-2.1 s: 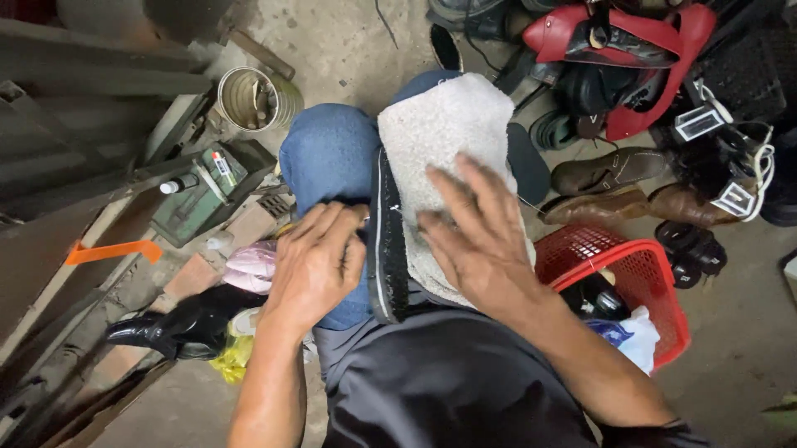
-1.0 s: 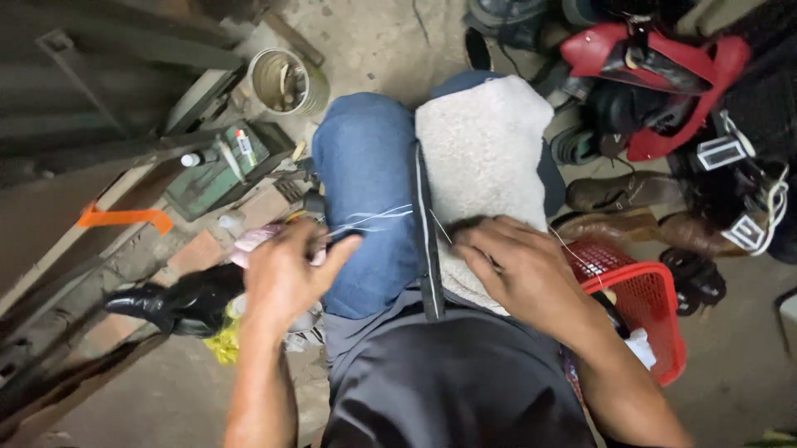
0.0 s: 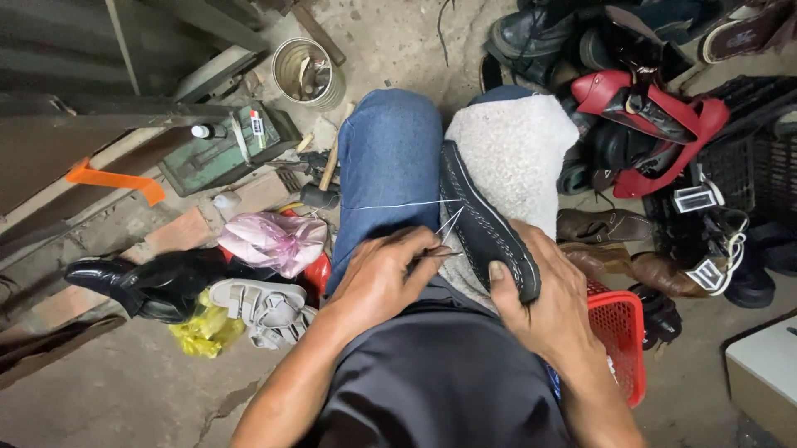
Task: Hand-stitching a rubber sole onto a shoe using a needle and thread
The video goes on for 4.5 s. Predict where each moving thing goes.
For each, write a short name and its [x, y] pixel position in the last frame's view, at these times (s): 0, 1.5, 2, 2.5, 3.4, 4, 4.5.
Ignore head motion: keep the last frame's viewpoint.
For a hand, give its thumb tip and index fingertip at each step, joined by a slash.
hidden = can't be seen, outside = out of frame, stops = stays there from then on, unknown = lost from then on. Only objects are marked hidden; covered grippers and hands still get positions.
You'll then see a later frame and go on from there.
black rubber shoe sole: [486, 224] [498, 227] [504, 226] [511, 216] [471, 217] [471, 217] [493, 227]
stitching awl needle: [430, 254] [444, 256] [448, 225] [166, 266] [419, 254] [433, 259] [449, 260]
white thread: [438, 212] [460, 220] [473, 209] [351, 227] [404, 221] [404, 225] [408, 226]
left hand: [439, 254]/[440, 254] [463, 256]/[467, 246] [460, 223]/[464, 223] [162, 259]/[166, 265] [429, 246]/[439, 223] [437, 255]/[455, 221] [455, 245]/[467, 224]
right hand: [493, 269]/[499, 225] [494, 270]/[505, 259] [499, 266]/[520, 290] [508, 267]/[518, 278] [660, 249]/[646, 275] [530, 246]/[529, 257] [518, 319]/[533, 257]

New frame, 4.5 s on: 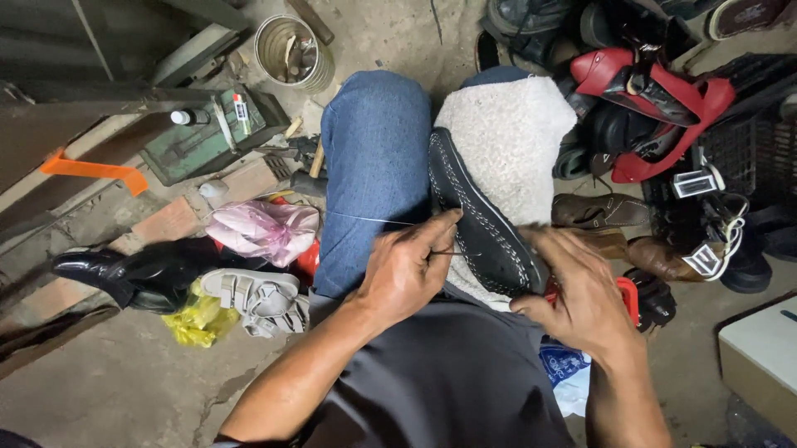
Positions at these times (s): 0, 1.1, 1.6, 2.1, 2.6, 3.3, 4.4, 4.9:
black rubber shoe sole: [482, 221] [528, 202] [530, 202] [491, 203] [444, 196] stops
stitching awl needle: [438, 253] [504, 209] [516, 204] [456, 192] [425, 181] stops
white thread: [392, 221] [474, 189] [501, 181] [507, 165] [507, 165] [510, 180] [511, 186] [481, 180]
left hand: [446, 237]/[458, 214] [486, 239]/[507, 216] [485, 228]/[514, 212] [439, 208]/[476, 203] [410, 188]/[428, 181] [428, 180]/[428, 183] [424, 183]/[422, 182] [432, 189]/[432, 186]
right hand: [510, 314]/[526, 248] [568, 234]/[562, 240] [561, 235]/[555, 240] [487, 242]/[501, 226] [550, 195]/[568, 191] [495, 220]/[483, 213] [504, 245]/[486, 242] [470, 202]/[454, 169]

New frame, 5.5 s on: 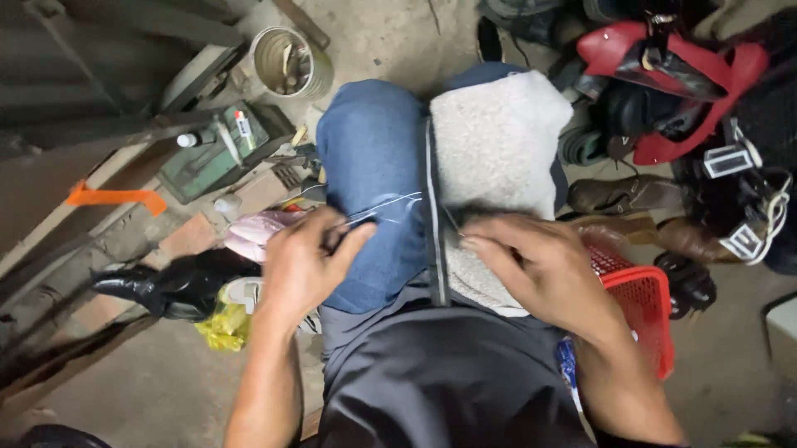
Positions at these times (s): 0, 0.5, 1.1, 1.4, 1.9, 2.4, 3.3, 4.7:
black rubber shoe sole: [433, 212] [433, 212] [464, 211] [466, 209] [464, 211] [438, 220] [438, 220] [505, 199]
stitching awl needle: [345, 225] [344, 219] [411, 273] [395, 217] [411, 220] [185, 275] [411, 253] [481, 211]
white thread: [392, 205] [387, 201] [395, 213] [415, 203] [422, 204] [372, 218] [356, 223] [392, 217]
left hand: [371, 230]/[345, 236] [356, 224]/[358, 232] [426, 266]/[426, 268] [418, 211]/[407, 213] [414, 224]/[425, 223] [200, 280]/[197, 284] [425, 247]/[436, 225] [456, 246]/[481, 224]
right hand: [474, 238]/[455, 233] [410, 307]/[443, 207] [470, 261]/[479, 241] [485, 254]/[502, 266] [482, 263]/[498, 269] [570, 230]/[575, 224] [475, 332]/[487, 224] [539, 226]/[541, 253]

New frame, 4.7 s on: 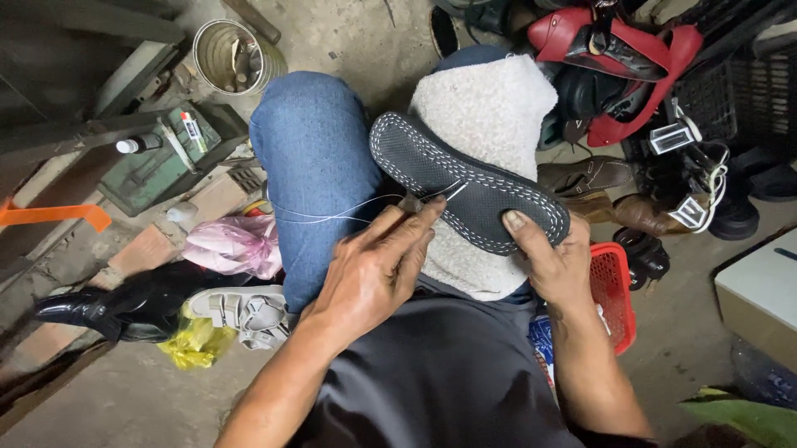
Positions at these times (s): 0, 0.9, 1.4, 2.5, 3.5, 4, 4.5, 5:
black rubber shoe sole: [470, 185] [414, 195] [396, 200] [396, 200] [396, 200] [396, 200] [424, 199] [438, 189]
stitching awl needle: [446, 198] [381, 194] [356, 195] [373, 194] [273, 227] [290, 212] [369, 261] [380, 216]
white thread: [355, 212] [438, 211] [438, 211] [422, 210] [348, 211] [351, 197] [384, 222] [398, 193]
left hand: [424, 236]/[447, 212] [377, 208]/[398, 192] [361, 207]/[359, 194] [377, 201]/[371, 198] [322, 243]/[267, 240] [306, 221]/[297, 222] [384, 251]/[381, 255] [391, 217]/[380, 212]
right hand: [505, 210]/[508, 236] [402, 273]/[432, 220] [422, 200]/[431, 184] [455, 251]/[439, 245] [439, 219]/[427, 191] [494, 296]/[490, 291] [432, 252]/[443, 208] [471, 233]/[482, 243]

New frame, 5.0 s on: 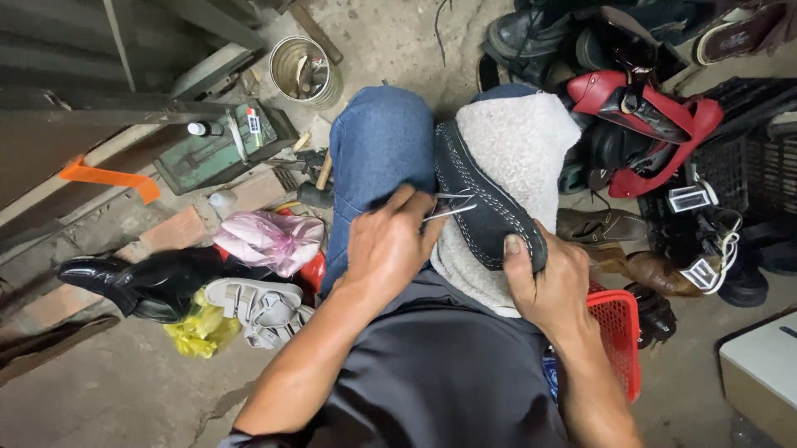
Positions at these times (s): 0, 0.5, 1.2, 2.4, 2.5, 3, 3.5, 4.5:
black rubber shoe sole: [486, 202] [485, 204] [454, 212] [454, 212] [454, 212] [502, 208] [508, 201] [509, 205]
stitching awl needle: [433, 215] [374, 243] [160, 241] [421, 240] [428, 250] [490, 244] [500, 194] [498, 200]
white thread: [453, 198] [438, 213] [370, 222] [355, 232] [365, 232] [384, 228] [411, 209] [421, 205]
left hand: [445, 218]/[433, 212] [385, 268]/[390, 269] [189, 235]/[206, 239] [424, 243]/[420, 205] [432, 249]/[441, 220] [486, 230]/[498, 209] [482, 232]/[500, 199] [472, 220]/[503, 201]
right hand: [513, 245]/[518, 258] [508, 248]/[515, 263] [581, 228]/[585, 249] [464, 309]/[474, 210] [457, 307]/[474, 207] [518, 262]/[525, 243] [546, 230]/[541, 237] [521, 241]/[528, 237]

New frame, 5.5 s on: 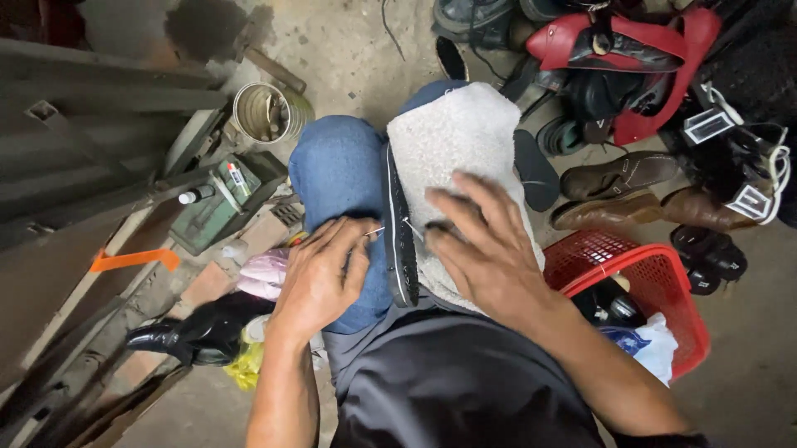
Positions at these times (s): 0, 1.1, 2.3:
black rubber shoe sole: [398, 225] [398, 225] [432, 220]
stitching awl needle: [370, 233] [343, 258] [392, 237]
white thread: [413, 228] [369, 240] [407, 221]
left hand: [362, 242]/[375, 228] [365, 263]/[339, 280] [405, 230]/[405, 230]
right hand: [426, 248]/[430, 231] [433, 269]/[428, 275] [454, 290]/[465, 259]

